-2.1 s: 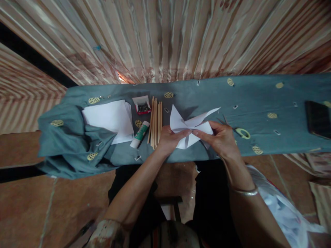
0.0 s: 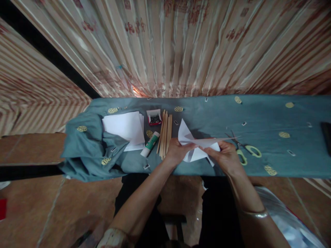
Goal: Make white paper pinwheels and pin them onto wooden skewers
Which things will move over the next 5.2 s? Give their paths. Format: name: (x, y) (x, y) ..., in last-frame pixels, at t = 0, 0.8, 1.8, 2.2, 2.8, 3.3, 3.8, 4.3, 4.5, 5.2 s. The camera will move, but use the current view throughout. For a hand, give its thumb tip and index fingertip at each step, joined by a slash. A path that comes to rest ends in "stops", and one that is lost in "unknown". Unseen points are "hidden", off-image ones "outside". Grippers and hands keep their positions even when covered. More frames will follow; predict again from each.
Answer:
white paper pinwheel: (197, 145) (196, 144) (197, 146) (199, 144) (203, 144) (207, 145) (207, 148) (215, 147) (219, 149) (226, 151)
wooden skewer: hidden hidden hidden hidden hidden hidden hidden (203, 141) (204, 144) (196, 159)
left hand: (201, 144)/(195, 143) (204, 145)/(195, 143) (203, 147)/(196, 140) (187, 132)/(190, 137) (171, 135)/(172, 129) (172, 136)/(171, 132) (181, 138)/(182, 137) (201, 149)/(199, 145) (202, 150)/(200, 151) (203, 155)/(197, 163)
right hand: (200, 149)/(202, 146) (198, 148)/(201, 145) (199, 148)/(201, 146) (203, 145)/(205, 145) (207, 147)/(209, 147) (210, 148)/(212, 146) (212, 152)/(212, 149) (231, 153)/(225, 151) (234, 154)/(229, 149) (239, 157)/(232, 149)

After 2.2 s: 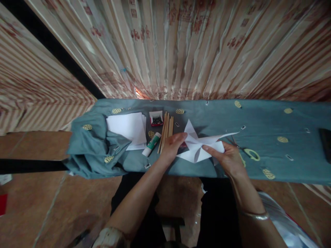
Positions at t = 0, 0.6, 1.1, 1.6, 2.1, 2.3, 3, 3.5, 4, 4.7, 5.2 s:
white paper pinwheel: (199, 145) (203, 146) (207, 147) (206, 149) (214, 149) (218, 150) (225, 152) (227, 147) (226, 147) (224, 140) (223, 141)
wooden skewer: hidden hidden hidden hidden (203, 142) (204, 146) (196, 160) hidden hidden hidden hidden
left hand: (188, 134)/(190, 138) (172, 136)/(173, 130) (173, 137)/(172, 134) (182, 139)/(183, 139) (201, 150)/(199, 147) (202, 151)/(200, 153) (203, 156)/(196, 164) (206, 159)/(195, 169) (200, 162)/(193, 169) (206, 158)/(203, 164) (205, 161)/(203, 166)
right hand: (203, 147)/(205, 147) (207, 148)/(209, 149) (209, 149)/(211, 148) (211, 153)/(212, 150) (230, 155)/(224, 153) (233, 156)/(227, 151) (236, 158)/(230, 150) (239, 154)/(235, 146) (238, 155)/(234, 147) (227, 141)/(226, 140) (226, 142)/(225, 140)

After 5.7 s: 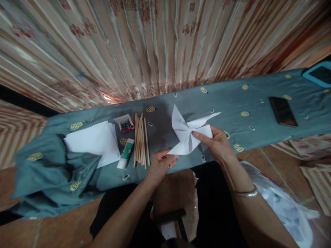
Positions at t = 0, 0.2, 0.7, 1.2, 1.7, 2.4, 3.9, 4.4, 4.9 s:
white paper pinwheel: (191, 132) (191, 133) (192, 134) (191, 133) (192, 134) (189, 133) (181, 146) (173, 147) (175, 147)
left hand: (179, 154)/(179, 159) (178, 154)/(178, 159) (180, 155)/(179, 160) (181, 155)/(179, 167) (180, 157)/(175, 171) (177, 156)/(176, 169) (179, 174)/(184, 176) (175, 173)/(177, 173) (176, 174)/(178, 174)
right hand: (192, 133)/(194, 131) (193, 134)/(194, 131) (193, 135)/(193, 132) (192, 134)/(192, 132) (192, 136)/(192, 133) (189, 134)/(190, 134) (182, 148)/(183, 145) (174, 148)/(181, 147) (174, 147)/(184, 146)

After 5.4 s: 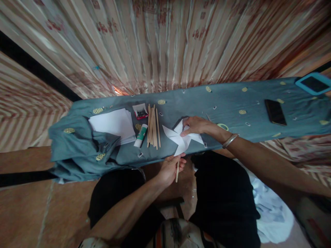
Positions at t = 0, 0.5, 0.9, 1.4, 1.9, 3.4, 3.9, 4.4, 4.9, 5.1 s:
white paper pinwheel: (182, 135) (181, 134) (181, 135) (181, 135) (181, 135) (184, 132) (182, 121) (172, 101) stops
wooden skewer: (178, 163) (180, 162) (180, 162) (180, 163) (181, 163) (180, 163) (180, 151) (176, 129) stops
left hand: (185, 153)/(186, 155) (186, 153)/(186, 158) (187, 153)/(186, 158) (185, 153)/(186, 159) (186, 152)/(187, 159) (187, 154)/(188, 158) (186, 142)/(188, 146) (180, 121)/(180, 124) stops
right hand: (181, 136)/(184, 132) (182, 136)/(183, 131) (181, 136)/(182, 131) (182, 136)/(182, 132) (182, 136)/(182, 132) (178, 128)/(188, 133) (202, 107)/(200, 110) (185, 127)/(185, 133) (174, 137)/(177, 142) (173, 136)/(177, 141)

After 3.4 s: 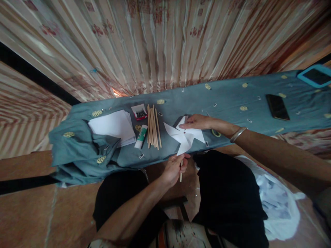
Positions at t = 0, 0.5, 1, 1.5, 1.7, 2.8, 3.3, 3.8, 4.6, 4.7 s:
white paper pinwheel: (185, 132) (182, 120) (171, 100) (172, 98) (171, 98) (186, 98) (187, 99) (185, 99) (183, 98) (182, 98)
wooden skewer: (182, 163) (181, 150) (176, 129) (176, 128) (176, 127) (183, 125) (183, 126) (183, 124) stops
left hand: (188, 154)/(189, 158) (187, 142)/(189, 145) (180, 121)/(180, 123) (179, 122)/(181, 122) (179, 121)/(181, 122) (186, 128)/(183, 125) stops
right hand: (179, 128)/(189, 132) (202, 105)/(199, 108) (185, 126)/(185, 133) (174, 137)/(177, 142) (173, 136)/(177, 141) (210, 100)/(207, 98) (202, 105)/(200, 99) (202, 105)/(202, 108) (193, 112)/(196, 119) (193, 112)/(195, 120)

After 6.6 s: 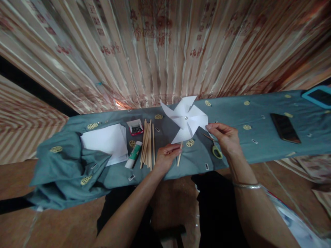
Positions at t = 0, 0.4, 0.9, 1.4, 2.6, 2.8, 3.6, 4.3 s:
right hand: (205, 127)/(208, 127) (201, 130)/(204, 131) (196, 135)/(197, 135) (187, 140)/(190, 144) (205, 123)/(203, 123) (204, 125)/(203, 124) (198, 130)/(200, 131) (193, 135)/(195, 136)

